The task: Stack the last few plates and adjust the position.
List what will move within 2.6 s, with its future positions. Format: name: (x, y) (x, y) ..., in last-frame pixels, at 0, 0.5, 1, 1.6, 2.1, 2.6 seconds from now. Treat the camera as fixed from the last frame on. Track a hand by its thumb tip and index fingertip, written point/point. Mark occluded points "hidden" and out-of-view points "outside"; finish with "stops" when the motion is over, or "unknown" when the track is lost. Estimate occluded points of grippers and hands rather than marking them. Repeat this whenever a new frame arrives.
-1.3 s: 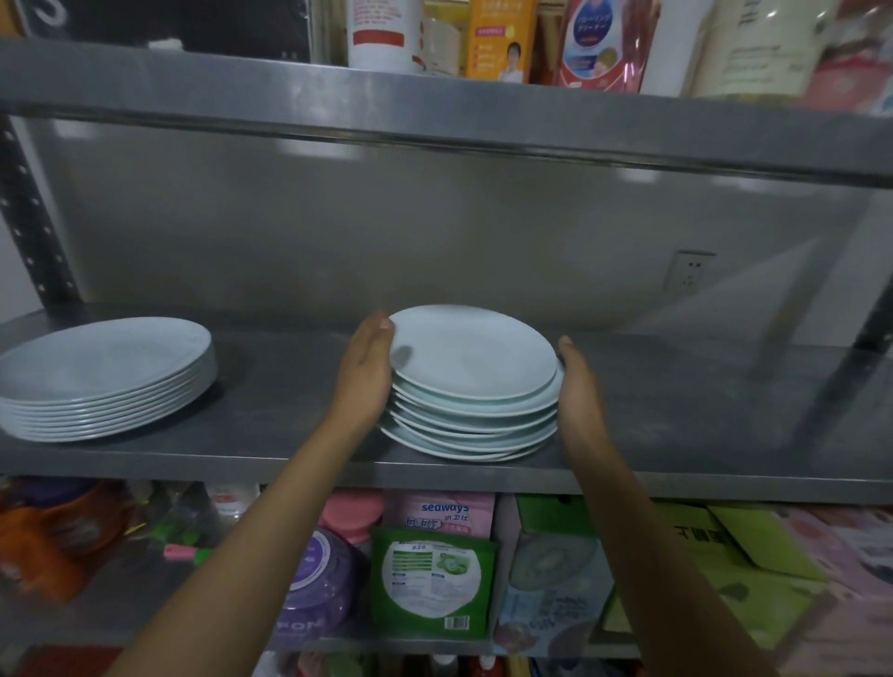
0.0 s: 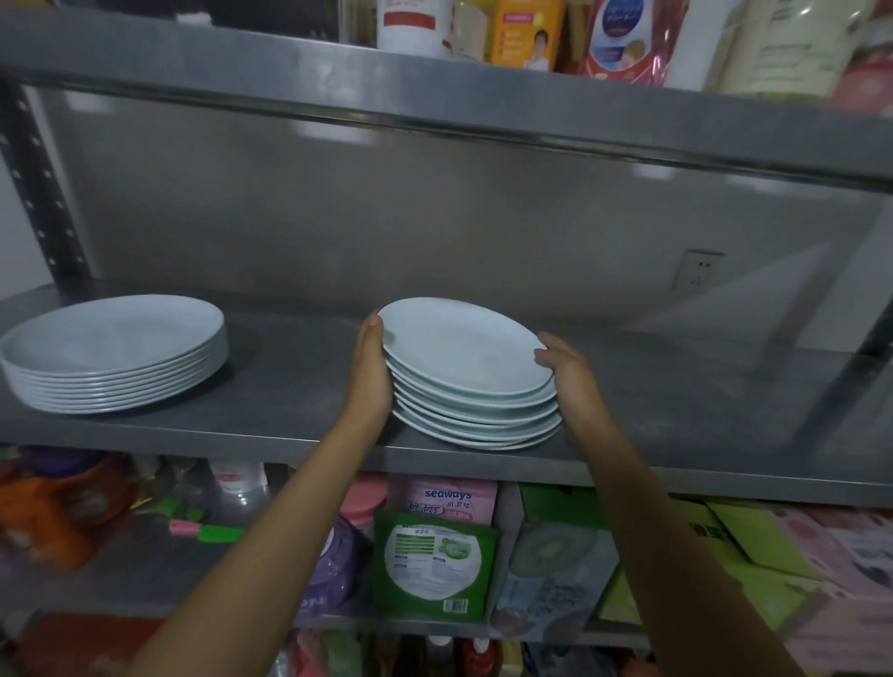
stack of round white plates: (469, 371) (483, 376) (486, 380) stops
left hand: (381, 315)/(407, 316) (399, 307)/(409, 313) (410, 322)/(436, 340) (409, 322)/(422, 337) (416, 338)/(417, 328) (417, 335)/(417, 324)
right hand: (530, 351)/(533, 334) (554, 345)/(540, 340) (557, 348)/(549, 345) (549, 360)/(548, 348) (554, 369)/(555, 352) (555, 370)/(560, 346)

